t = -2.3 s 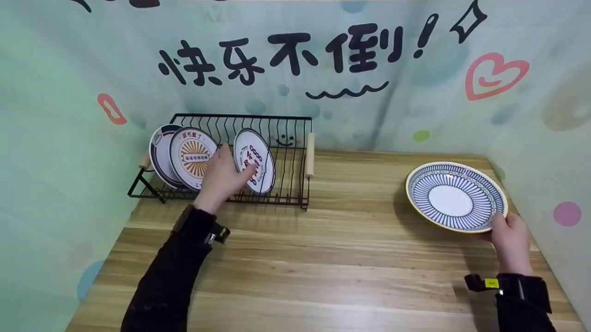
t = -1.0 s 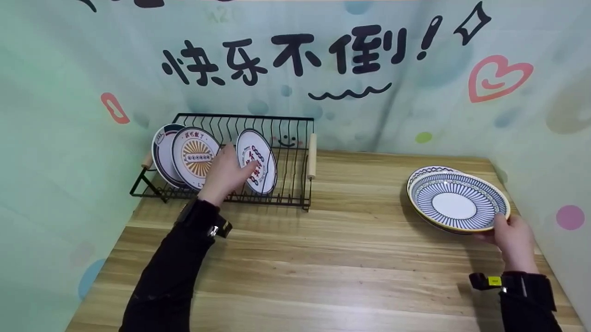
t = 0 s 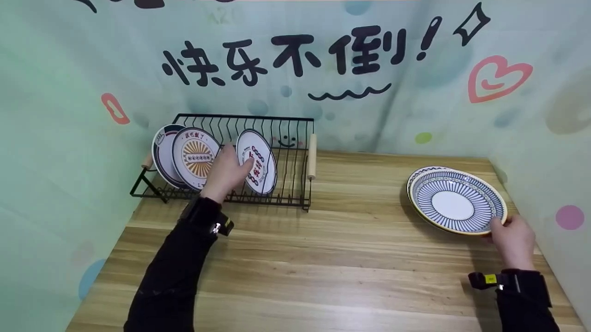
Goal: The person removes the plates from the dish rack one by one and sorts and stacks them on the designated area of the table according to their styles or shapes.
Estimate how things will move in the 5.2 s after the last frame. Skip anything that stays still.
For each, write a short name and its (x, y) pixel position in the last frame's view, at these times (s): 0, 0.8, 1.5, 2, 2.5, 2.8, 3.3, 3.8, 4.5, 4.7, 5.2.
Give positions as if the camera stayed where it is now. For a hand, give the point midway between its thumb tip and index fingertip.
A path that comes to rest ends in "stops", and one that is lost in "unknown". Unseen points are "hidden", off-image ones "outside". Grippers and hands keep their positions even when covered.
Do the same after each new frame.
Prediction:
white plate with red characters: (257, 162) (257, 162) (257, 162) (257, 162) (257, 162) (257, 162) (256, 162) (256, 163) (253, 160) (252, 159) (246, 154)
left hand: (240, 145) (241, 146) (240, 153) (241, 153) (241, 154) (241, 158) (240, 160) (241, 159) (239, 156) (238, 156) (229, 154)
right hand: (496, 215) (493, 192) (474, 185) (459, 187) (446, 187) (438, 190) (423, 192) (407, 195) (387, 198) (385, 197) (383, 194)

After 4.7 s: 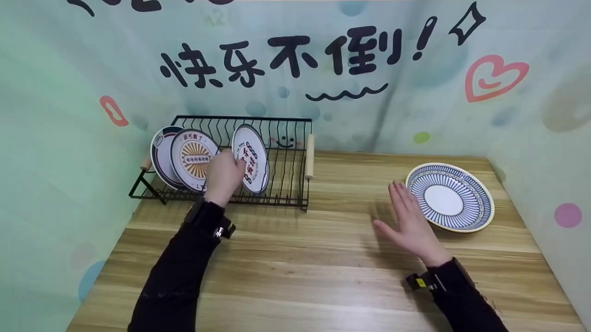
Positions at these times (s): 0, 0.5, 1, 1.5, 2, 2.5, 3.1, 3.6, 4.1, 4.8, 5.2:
white plate with red characters: (250, 160) (244, 155) (241, 141) (252, 142) (263, 148) (283, 157) (298, 167) (308, 174) (316, 179) (327, 186) (332, 189)
left hand: (236, 157) (227, 155) (222, 146) (230, 153) (237, 162) (253, 171) (271, 177) (282, 179) (289, 183) (298, 187) (303, 190)
right hand: (382, 197) (381, 193) (382, 187) (382, 183) (380, 181) (376, 182) (373, 183) (369, 183) (368, 186) (364, 187) (364, 191)

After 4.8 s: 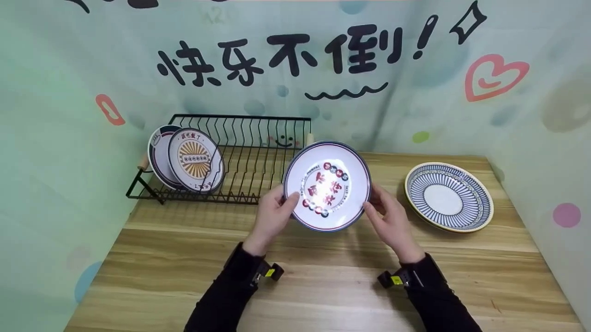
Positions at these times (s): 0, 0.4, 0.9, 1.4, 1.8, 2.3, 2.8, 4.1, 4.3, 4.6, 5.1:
white plate with red characters: (327, 186) (331, 189) (334, 190) (336, 189) (345, 184) (353, 179) (360, 176) (362, 184) (361, 185) (361, 187) (359, 190)
left hand: (298, 187) (302, 190) (305, 190) (309, 191) (303, 184) (292, 176) (283, 172) (260, 164) (257, 163) (251, 162) (245, 161)
right hand: (364, 187) (364, 191) (366, 193) (371, 190) (378, 188) (385, 183) (391, 182) (389, 188) (388, 190) (388, 191) (387, 194)

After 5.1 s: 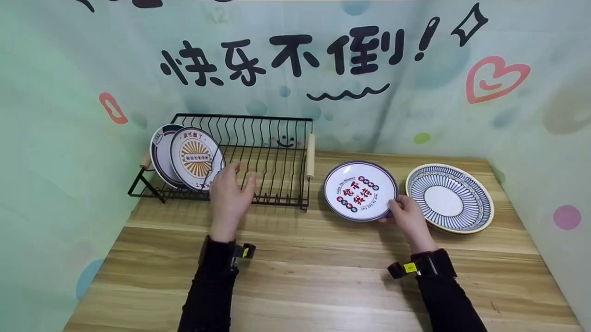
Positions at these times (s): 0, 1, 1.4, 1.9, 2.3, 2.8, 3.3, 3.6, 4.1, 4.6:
left hand: (246, 160) (244, 160) (242, 154) (235, 154) (228, 154) (222, 152) (212, 152) (204, 151) (190, 148) (179, 147)

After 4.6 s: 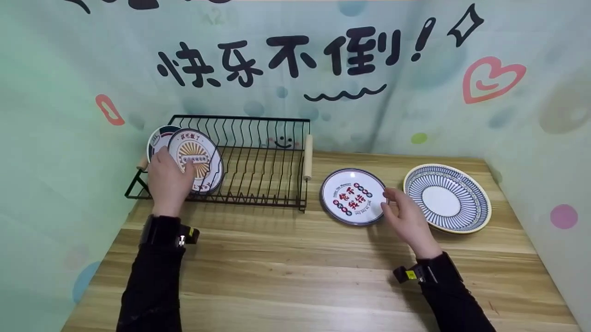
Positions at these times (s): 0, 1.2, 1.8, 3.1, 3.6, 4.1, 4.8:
white plate with orange sunburst: (194, 160) (194, 160) (194, 159) (193, 159) (190, 154) (186, 150) (190, 136)
left hand: (176, 148) (172, 151) (172, 157) (170, 160) (169, 155) (167, 151) (168, 144)
right hand: (382, 191) (373, 195) (367, 197) (352, 194) (348, 192) (346, 189) (349, 180)

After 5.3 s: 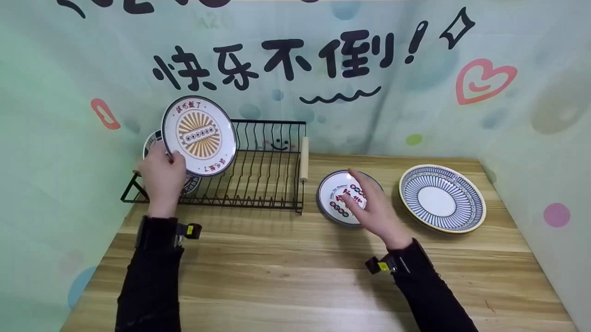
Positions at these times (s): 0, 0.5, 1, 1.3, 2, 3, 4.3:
white plate with orange sunburst: (199, 136) (216, 137) (233, 143) (245, 148) (267, 161) (296, 175) (319, 181)
left hand: (173, 145) (191, 148) (208, 155) (218, 158) (239, 169) (265, 179) (279, 185)

